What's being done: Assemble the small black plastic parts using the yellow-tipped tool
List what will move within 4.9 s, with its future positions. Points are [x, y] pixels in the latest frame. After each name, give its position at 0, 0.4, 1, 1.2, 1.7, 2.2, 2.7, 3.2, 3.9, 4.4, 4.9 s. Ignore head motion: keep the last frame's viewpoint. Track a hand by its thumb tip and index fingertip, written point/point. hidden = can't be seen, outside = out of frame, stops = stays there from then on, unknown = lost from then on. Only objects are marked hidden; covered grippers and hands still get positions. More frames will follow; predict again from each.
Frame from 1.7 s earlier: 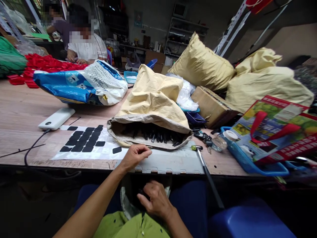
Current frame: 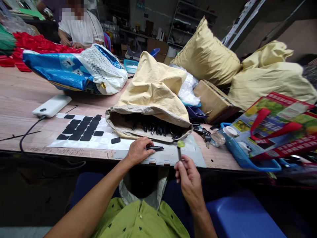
yellow-tipped mallet: [181, 165] [166, 160] [168, 161] [192, 159] [203, 169] [203, 169] [203, 169] [203, 169] [203, 169] [203, 169] [203, 165]
left hand: [153, 150]/[153, 147] [153, 150]/[153, 147] [153, 150]/[152, 147] [153, 148]/[153, 146] [152, 141]/[149, 148] [151, 141]/[149, 150] [151, 141]/[149, 149] [148, 137]/[151, 146] [152, 141]/[151, 147] [136, 118]/[131, 125] [155, 149]/[153, 146]
right hand: [178, 162]/[178, 156] [164, 161]/[163, 146] [168, 159]/[167, 147] [189, 155]/[189, 145] [178, 148]/[180, 141] [157, 141]/[158, 147] [156, 140]/[156, 144] [158, 142]/[156, 141] [146, 184]/[145, 181] [147, 184]/[143, 179] [196, 160]/[197, 156]

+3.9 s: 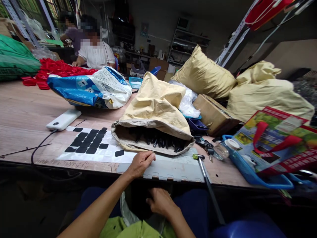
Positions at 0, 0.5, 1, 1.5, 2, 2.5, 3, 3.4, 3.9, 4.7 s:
yellow-tipped mallet: [209, 186] [209, 186] [208, 181] [206, 185] [172, 176] [174, 177] [205, 180] [200, 172] [193, 170] [192, 169]
left hand: [155, 154]/[154, 161] [140, 131]/[135, 138] [158, 162]/[156, 159] [158, 165]/[157, 161] [158, 164]/[157, 160] [157, 165]/[157, 161] [158, 156]/[154, 162] [157, 155]/[151, 163] [157, 154]/[151, 164] [147, 192]/[145, 194]
right hand: [149, 202]/[148, 198] [149, 203]/[145, 196] [200, 175]/[201, 171] [201, 180]/[198, 172] [170, 178]/[169, 162] [172, 178]/[170, 162] [204, 177]/[201, 165] [199, 167]/[197, 158] [193, 159]/[193, 154] [193, 159]/[193, 154]

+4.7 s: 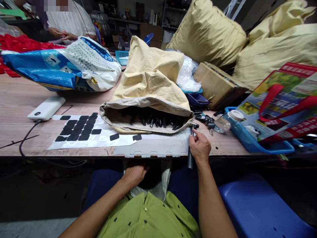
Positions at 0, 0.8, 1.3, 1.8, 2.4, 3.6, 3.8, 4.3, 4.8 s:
yellow-tipped mallet: [192, 144] [191, 146] [192, 145] [202, 157] [166, 156] [195, 154] [194, 149] stops
left hand: [148, 169]/[147, 170] [134, 121]/[129, 121] [159, 144]/[156, 140] [157, 142]/[156, 139] [157, 143]/[156, 139] [155, 138]/[157, 138] [155, 137]/[157, 138] [156, 138]/[157, 139] [158, 141]/[158, 141]
right hand: [192, 135]/[192, 129] [192, 135]/[193, 129] [191, 135]/[192, 136] [199, 145]/[200, 140] [164, 154]/[161, 143] [194, 146]/[195, 139] [194, 141]/[195, 135] [194, 138]/[194, 132] [160, 143]/[161, 139]

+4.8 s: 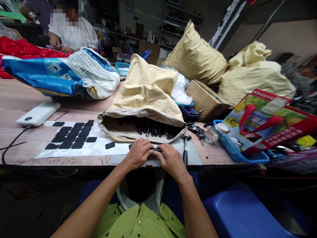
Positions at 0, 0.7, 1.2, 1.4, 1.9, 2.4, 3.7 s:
left hand: [154, 150]/[154, 150] [150, 151]/[153, 151] [152, 152]/[155, 152] [153, 152]/[155, 152] [152, 150]/[154, 152] [154, 153]/[152, 157] [141, 128]/[138, 128]
right hand: [156, 152]/[157, 148] [153, 151]/[154, 156] [154, 155]/[156, 155] [154, 156]/[156, 154] [153, 156]/[156, 154] [156, 154]/[156, 157] [160, 156]/[158, 155]

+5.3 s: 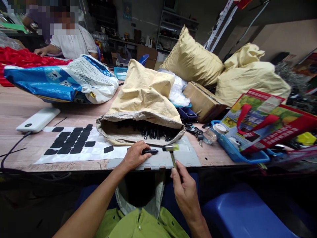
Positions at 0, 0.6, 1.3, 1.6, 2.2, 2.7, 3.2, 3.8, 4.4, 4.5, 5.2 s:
yellow-tipped mallet: hidden [165, 166] [165, 166] [165, 165] [195, 165] [192, 165] stops
left hand: [150, 154]/[150, 151] [150, 153]/[151, 150] [150, 155]/[150, 151] [149, 155]/[150, 152] [150, 154]/[150, 151] [150, 152]/[151, 151] [150, 153]/[152, 150] [146, 150]/[146, 154] [146, 146]/[148, 155] stops

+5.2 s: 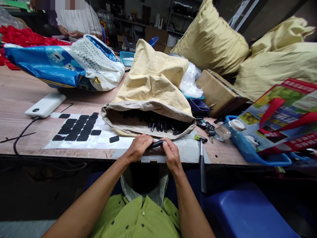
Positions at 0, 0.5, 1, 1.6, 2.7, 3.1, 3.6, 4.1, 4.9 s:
black plastic part: [157, 144] [157, 144] [156, 143] [157, 145] [160, 150] [159, 150] [158, 150] [158, 150] [161, 161]
left hand: [153, 139]/[156, 146] [152, 139]/[156, 146] [157, 145]/[157, 147] [156, 144]/[155, 149] [157, 147]/[153, 152] [158, 148]/[151, 153] [158, 149]/[153, 153] [159, 149]/[152, 153] [153, 140]/[157, 142]
right hand: [164, 142]/[158, 142] [164, 142]/[158, 142] [167, 141]/[159, 142] [161, 144]/[159, 145] [154, 146]/[160, 156] [156, 145]/[159, 157] [158, 142]/[157, 155] [160, 143]/[158, 156] [167, 158]/[170, 170]

